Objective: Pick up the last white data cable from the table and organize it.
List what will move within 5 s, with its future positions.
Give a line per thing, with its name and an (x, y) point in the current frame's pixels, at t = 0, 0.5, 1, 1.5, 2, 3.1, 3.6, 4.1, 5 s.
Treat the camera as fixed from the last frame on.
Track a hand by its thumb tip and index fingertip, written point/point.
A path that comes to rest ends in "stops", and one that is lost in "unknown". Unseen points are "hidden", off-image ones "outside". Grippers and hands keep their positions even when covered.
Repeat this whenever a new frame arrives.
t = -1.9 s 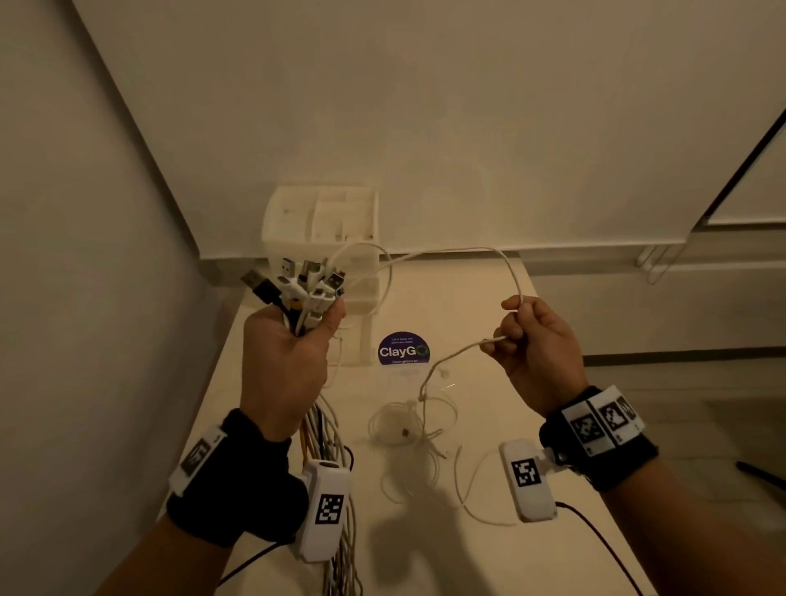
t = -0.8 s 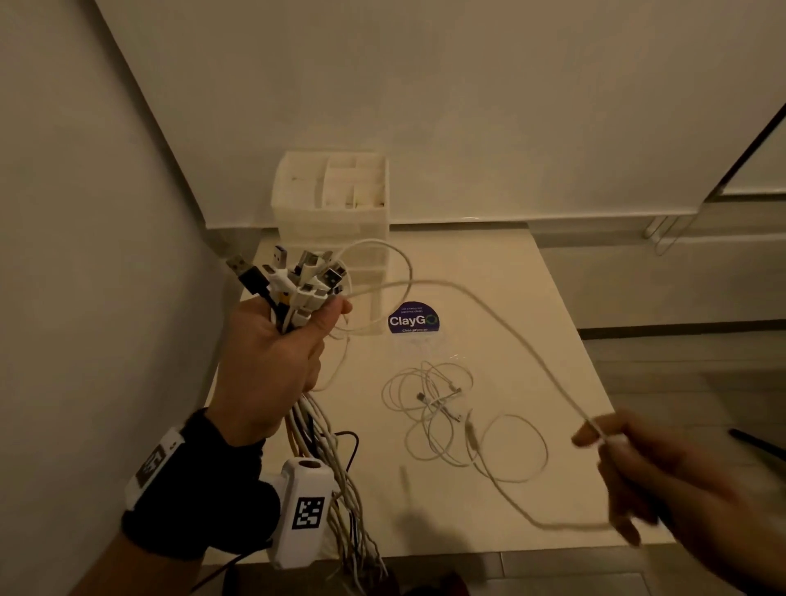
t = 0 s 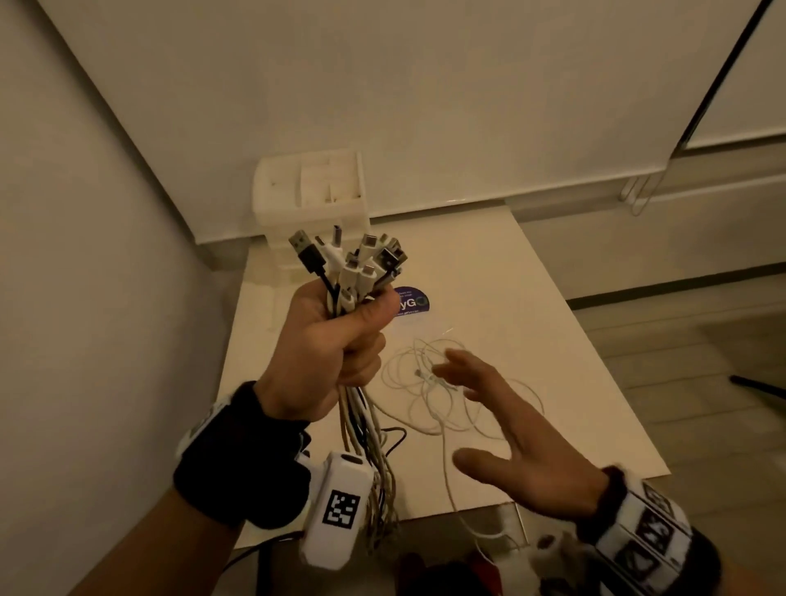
bundle of data cables: (356, 412) (354, 363) (335, 353) (352, 371) (380, 359) (349, 334) (345, 348) (368, 352) (380, 352)
white data cable: (476, 418) (476, 418) (476, 418) (476, 418) (462, 385) (409, 288) (404, 289) (419, 288) (423, 309)
thin white data cable: (420, 379) (420, 379) (420, 379) (420, 379) (420, 379) (422, 333) (412, 338) (417, 349) (432, 366)
left hand: (388, 300)/(373, 329) (339, 184)/(317, 253) (279, 127)/(261, 185) (284, 136)/(249, 217) (374, 232)/(338, 283) (348, 233)/(319, 275) (349, 244)/(353, 266) (402, 266)/(400, 282) (402, 260)/(404, 279)
right hand: (455, 454)/(452, 353) (342, 439)/(377, 454) (390, 472)/(437, 481) (413, 504)/(455, 511) (480, 377)/(469, 379) (431, 275)/(437, 274) (449, 310)/(458, 297) (450, 314)/(465, 299) (417, 273)/(405, 262)

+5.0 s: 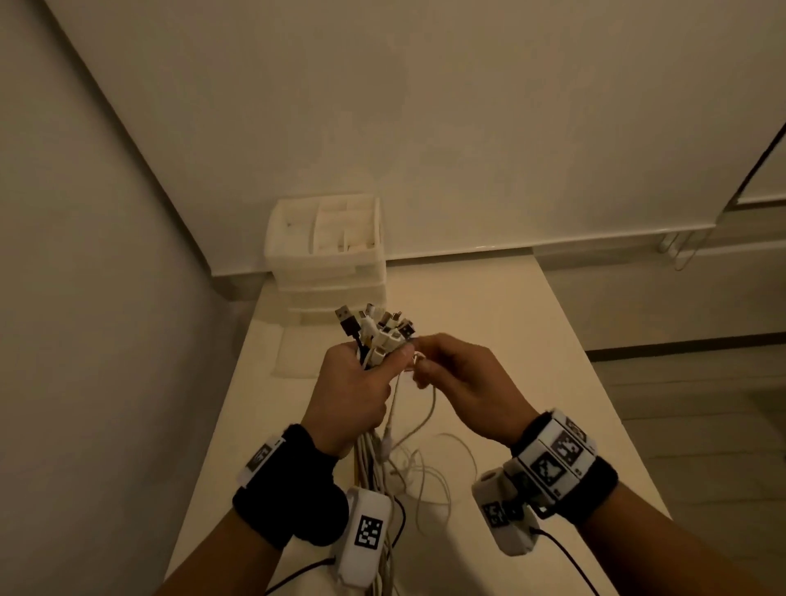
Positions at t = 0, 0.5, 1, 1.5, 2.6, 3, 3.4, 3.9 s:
bundle of data cables: (367, 457) (368, 451) (372, 447) (366, 452) (283, 422) (376, 474) (294, 402) (376, 467)
white data cable: (418, 424) (405, 417) (380, 419) (378, 429) (402, 407) (447, 428) (404, 353) (455, 420)
thin white data cable: (427, 479) (426, 473) (419, 511) (419, 511) (454, 466) (458, 489) (445, 517) (432, 500)
left hand: (403, 345)/(404, 368) (384, 330)/(388, 355) (369, 315)/(366, 357) (390, 350)/(384, 364) (286, 292)/(272, 324) (436, 368)/(433, 362) (260, 267)/(257, 294) (436, 360)/(433, 350)
right hand: (420, 359)/(408, 345) (431, 343)/(418, 350) (390, 433)/(371, 411) (385, 445)/(374, 434) (448, 390)/(469, 420) (439, 347)/(456, 380) (463, 382)/(475, 415) (440, 348)/(472, 369)

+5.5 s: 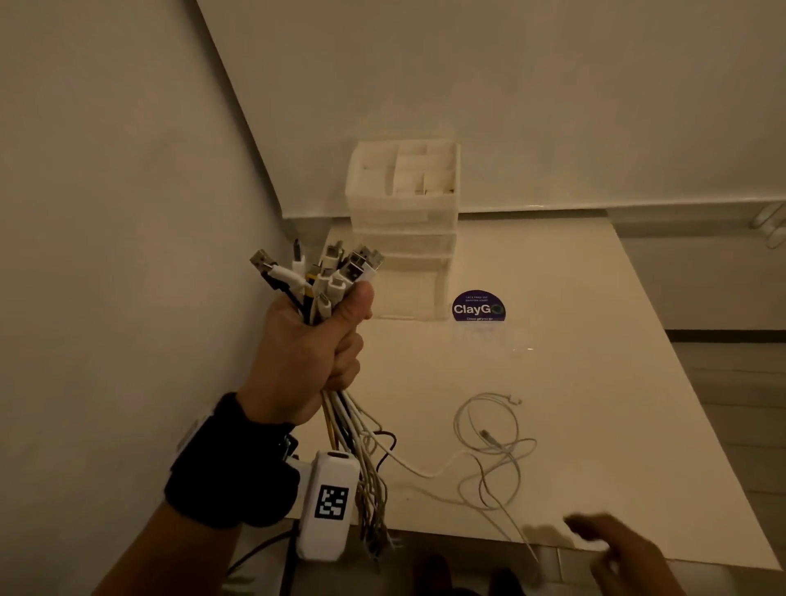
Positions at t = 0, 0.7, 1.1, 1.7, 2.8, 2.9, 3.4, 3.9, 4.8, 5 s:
bundle of data cables: hidden (400, 454) (436, 442) (426, 418) (470, 378) (476, 379) (495, 381) (450, 340) (487, 414) (466, 380)
thin white data cable: (494, 442) (494, 442) (494, 442) (508, 445) (552, 324) (532, 315) (523, 370) (537, 344) (586, 396) (557, 345)

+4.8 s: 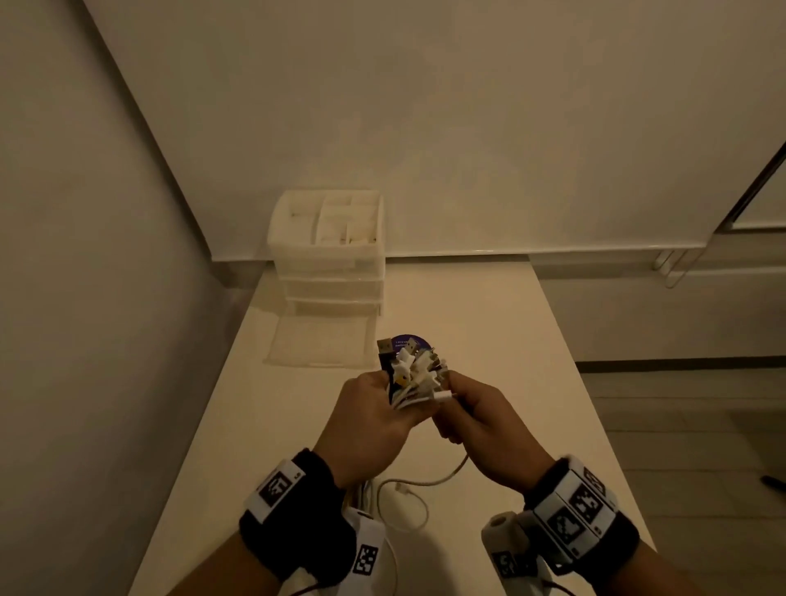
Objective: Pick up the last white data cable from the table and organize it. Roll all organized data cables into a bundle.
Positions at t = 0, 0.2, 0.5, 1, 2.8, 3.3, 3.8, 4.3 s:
bundle of data cables: (366, 492) (344, 457) (297, 419) (257, 419) (263, 504) (310, 460) (279, 406) (244, 408)
thin white data cable: (457, 469) (437, 414) (400, 408) (373, 446) outside hidden hidden hidden
left hand: (438, 398)/(433, 404) (381, 350)/(379, 371) (283, 293)/(284, 318) (209, 284)/(214, 317) (288, 359)/(289, 381) (360, 316)/(352, 350) (250, 204)/(246, 234) (125, 67)/(99, 119)
right hand: (435, 391)/(427, 410) (432, 415)/(437, 433) (445, 442)/(439, 452) (474, 472)/(471, 500) unknown

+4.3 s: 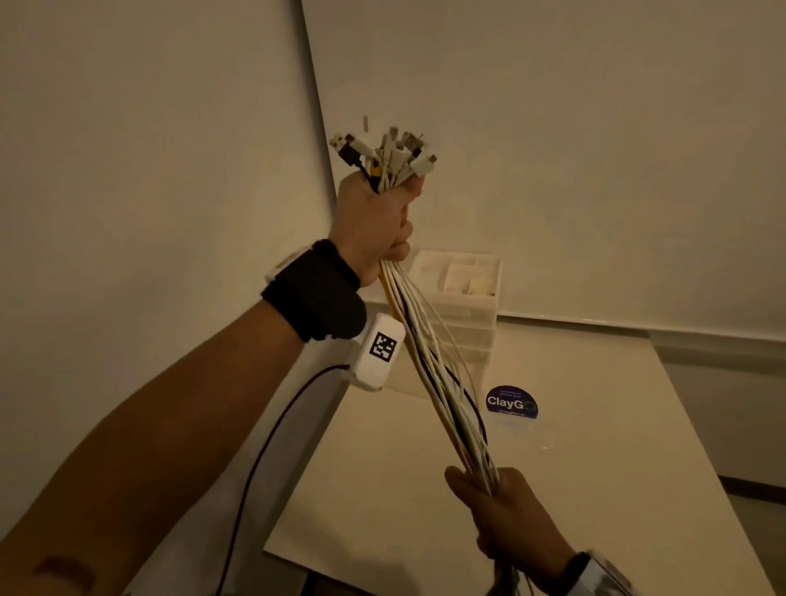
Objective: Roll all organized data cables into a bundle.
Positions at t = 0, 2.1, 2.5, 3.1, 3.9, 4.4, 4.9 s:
bundle of data cables: (432, 362) (560, 482) (547, 429) (532, 370) (496, 313) (456, 316) (445, 375)
left hand: (422, 175)/(410, 197) (580, 426)/(571, 424) unknown

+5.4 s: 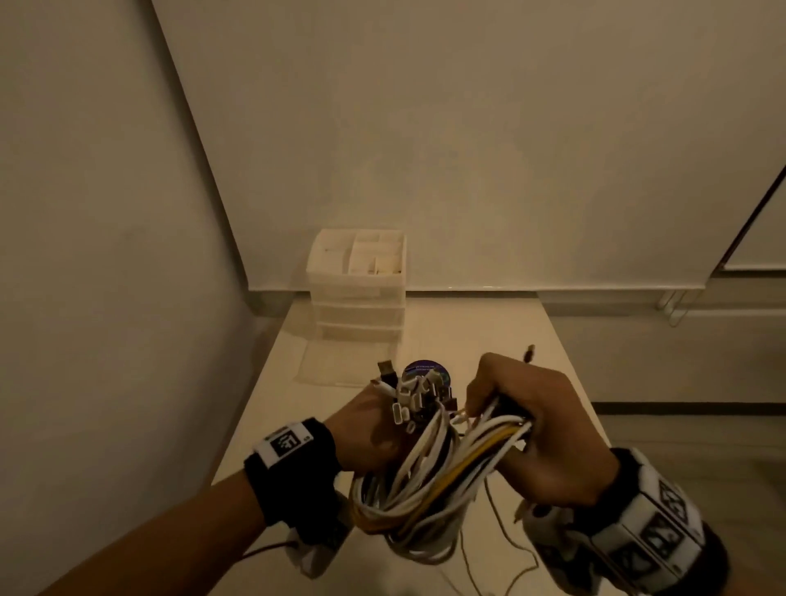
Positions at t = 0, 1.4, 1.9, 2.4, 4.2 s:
bundle of data cables: (430, 473) hidden hidden (412, 360) (444, 438)

